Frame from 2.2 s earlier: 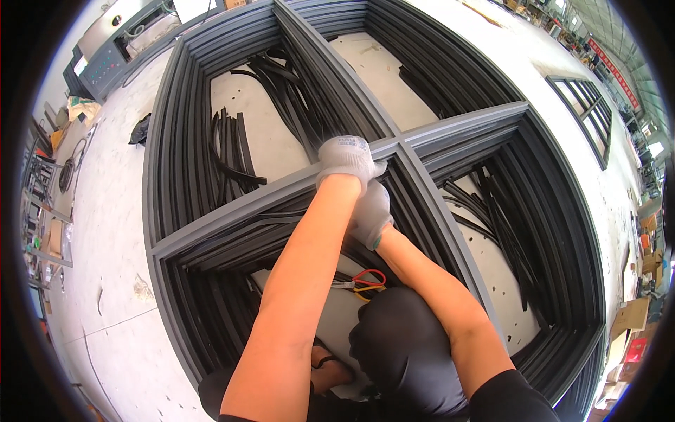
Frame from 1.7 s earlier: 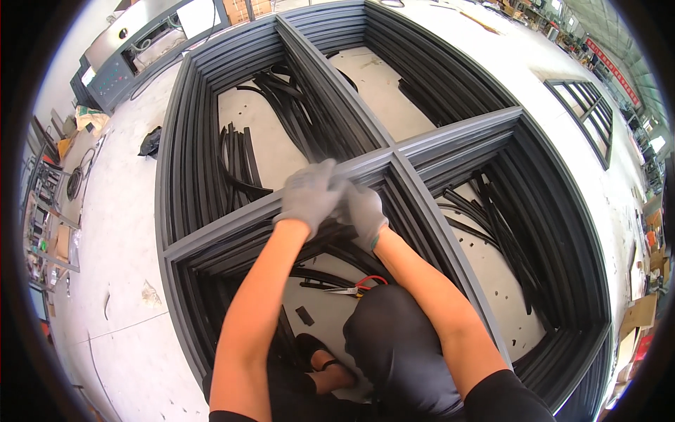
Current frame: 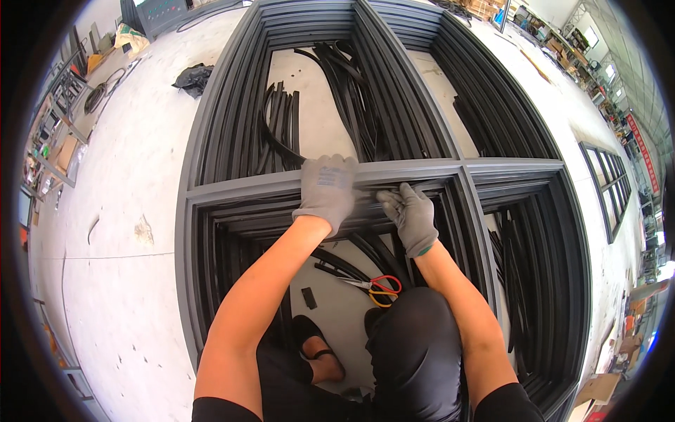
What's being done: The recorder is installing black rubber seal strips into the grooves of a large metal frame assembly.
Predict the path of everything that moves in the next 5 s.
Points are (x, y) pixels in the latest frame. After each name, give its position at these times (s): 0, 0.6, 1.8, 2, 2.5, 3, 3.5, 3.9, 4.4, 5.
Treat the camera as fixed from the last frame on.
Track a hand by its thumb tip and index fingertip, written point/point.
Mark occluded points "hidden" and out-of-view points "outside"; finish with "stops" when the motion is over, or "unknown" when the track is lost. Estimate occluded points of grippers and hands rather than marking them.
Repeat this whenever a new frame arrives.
black rubber seal strip: (364, 194) (373, 192) (376, 189) (382, 188) (341, 196) (312, 203) (306, 206) (323, 198) (317, 195) (317, 195)
left hand: (358, 193)/(347, 171) (373, 190)/(359, 171) (392, 189)/(368, 173) (379, 192)/(362, 170) (273, 206)/(259, 176) (282, 205)/(261, 186) (295, 202)/(267, 187) (282, 201)/(260, 186) (235, 205)/(234, 179) (228, 206)/(230, 178)
right hand: (405, 184)/(395, 187) (401, 179)/(393, 191) (414, 184)/(419, 166) (420, 183)/(425, 164) (423, 184)/(433, 163) (331, 197)/(346, 173) (310, 198)/(323, 177) (371, 190)/(374, 160) (420, 195)/(419, 156) (334, 195)/(328, 167)

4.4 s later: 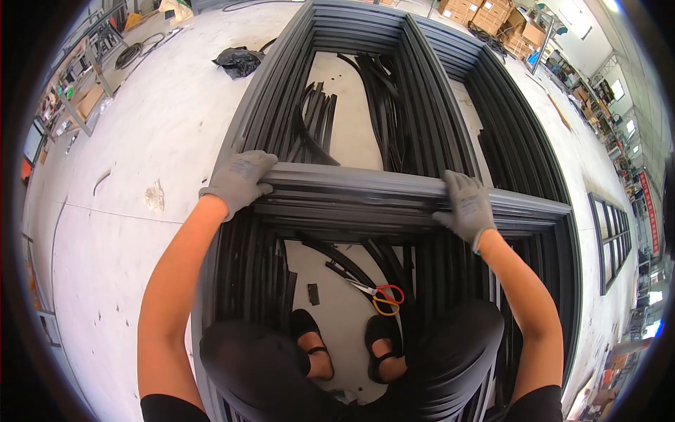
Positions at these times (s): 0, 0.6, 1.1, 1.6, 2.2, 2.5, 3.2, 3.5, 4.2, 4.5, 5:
scissors with red and yellow handles: (377, 294) (377, 294) (377, 294) (377, 294) (377, 294) (382, 295) (361, 324) (329, 298) (314, 274) (395, 227) (410, 224)
black rubber seal strip: hidden hidden hidden hidden hidden hidden hidden hidden (306, 287) (351, 261) (363, 265)
left hand: (271, 186)/(275, 161) (262, 186)/(271, 159) (268, 186)/(263, 163) (265, 187)/(262, 161) (261, 186)/(262, 159) (262, 186)/(264, 158) (250, 185)/(254, 156) (262, 184)/(261, 159) (267, 184)/(266, 156) (266, 185)/(263, 157) (388, 209)/(401, 187)
right hand: (444, 213)/(450, 177) (368, 197)/(369, 169) (372, 197)/(362, 165) (475, 214)/(494, 189) (419, 260)/(421, 240) (386, 303)/(389, 289) (363, 333)/(368, 325) (334, 302)/(331, 291) (313, 278)/(314, 265) (378, 240)/(386, 219) (379, 243)/(389, 203)

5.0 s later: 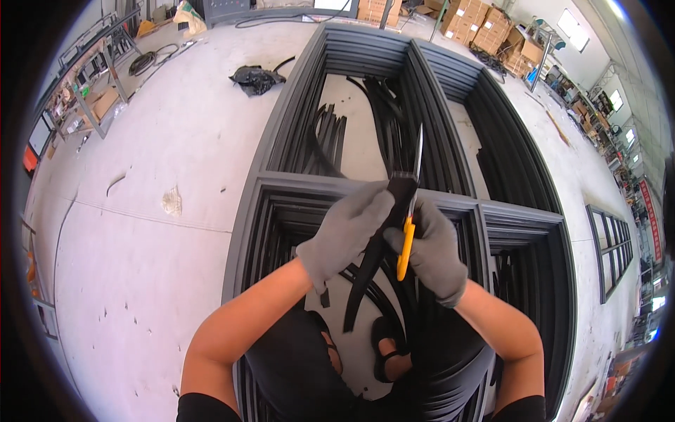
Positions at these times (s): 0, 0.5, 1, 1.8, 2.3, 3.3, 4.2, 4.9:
scissors with red and yellow handles: (409, 219) (418, 258) (412, 272) (412, 289) (423, 268) (425, 269) (409, 253) (477, 211)
black rubber seal strip: (374, 253) (342, 265) (334, 260) (339, 281) (330, 238) (334, 281) (349, 277) (439, 240)
left hand: (394, 206)/(402, 192) (361, 221)/(375, 225) (334, 264)/(339, 262) (333, 286)/(336, 288) (345, 239)/(350, 235) (355, 250)/(363, 258) (356, 241)/(370, 245) (393, 342)/(385, 332)
right hand: (386, 237)/(393, 206) (401, 279)/(401, 249) (409, 300)/(409, 274) (411, 317)/(412, 294) (409, 290)/(416, 267) (408, 287)/(414, 280) (382, 275)/(384, 244) (447, 206)/(449, 196)

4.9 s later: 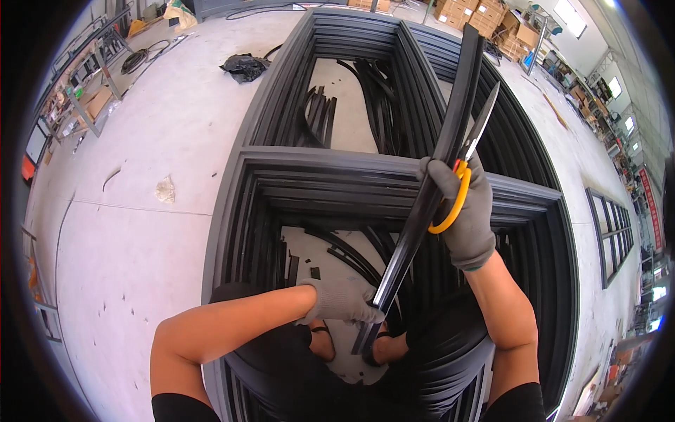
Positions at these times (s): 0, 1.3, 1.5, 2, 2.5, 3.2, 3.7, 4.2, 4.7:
scissors with red and yellow handles: (462, 166) (397, 249) (398, 248) (396, 252) (397, 259) (396, 265) (394, 271) stops
black rubber seal strip: (427, 206) (265, 171) (265, 171) (265, 173) (271, 176) (304, 183) (310, 188) stops
left hand: (382, 319)/(376, 310) (276, 163)/(294, 167) (280, 162)/(297, 166) (279, 168)/(298, 169) (287, 173)/(303, 178) (320, 225)/(317, 229) (321, 233)/(319, 231) stops
right hand: (433, 166)/(436, 157) (382, 276)/(382, 254) (383, 275)/(382, 253) (383, 276)/(382, 258) (388, 280)/(386, 269) (396, 294)/(393, 268) (398, 283)/(389, 274) (396, 283)/(385, 273) (398, 294)/(383, 271)

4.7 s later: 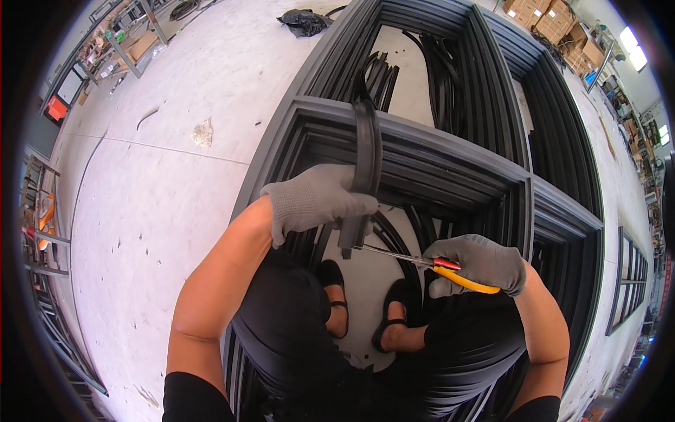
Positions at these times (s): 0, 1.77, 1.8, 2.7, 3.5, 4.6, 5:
scissors with red and yellow handles: (436, 265) (448, 263) (450, 261) (405, 243) stops
black rubber seal strip: (368, 153) (367, 156) (367, 155) (372, 157) (387, 221) (466, 145) (474, 143)
left hand: (375, 207)/(372, 205) (386, 197)/(387, 208) (387, 193)/(389, 204) (393, 187)/(399, 198) (333, 231)/(344, 217) (383, 197)/(387, 175) (410, 209)/(415, 187)
right hand: (436, 290)/(426, 261) (452, 292)/(447, 286) (451, 291)/(447, 286) (405, 292)/(399, 289) (421, 240)/(430, 238) (469, 158)/(470, 172) (470, 157)/(471, 169)

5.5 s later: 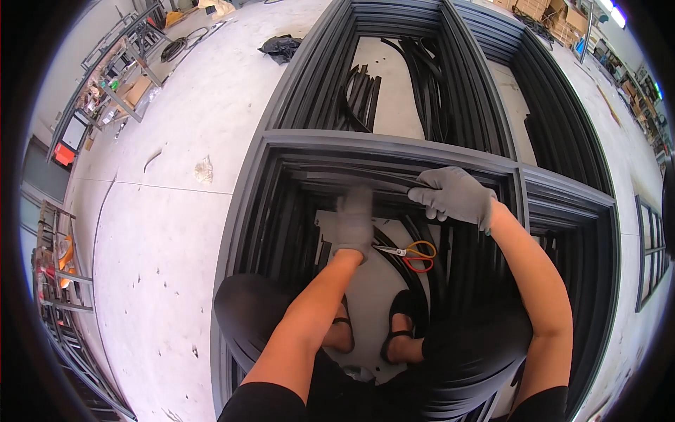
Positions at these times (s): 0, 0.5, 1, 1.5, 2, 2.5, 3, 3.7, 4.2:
black rubber seal strip: (401, 186) (384, 193) (378, 197) (380, 196) (381, 196) (383, 198) (380, 199) (383, 196) (356, 192)
left hand: (366, 213)/(367, 190) (322, 184)/(318, 184) (332, 179)/(322, 177) (343, 177)/(323, 177) (343, 176)/(329, 177) (337, 179)/(320, 178) (333, 178)/(320, 176) (344, 177)/(335, 176) (314, 173)/(310, 172)
right hand: (413, 193)/(425, 204) (394, 208)/(404, 209) (388, 202)/(398, 204) (388, 199)/(397, 197) (381, 204)/(391, 203) (387, 197)/(397, 193) (384, 200)/(389, 200) (381, 198)/(389, 196) (355, 190)/(362, 189)

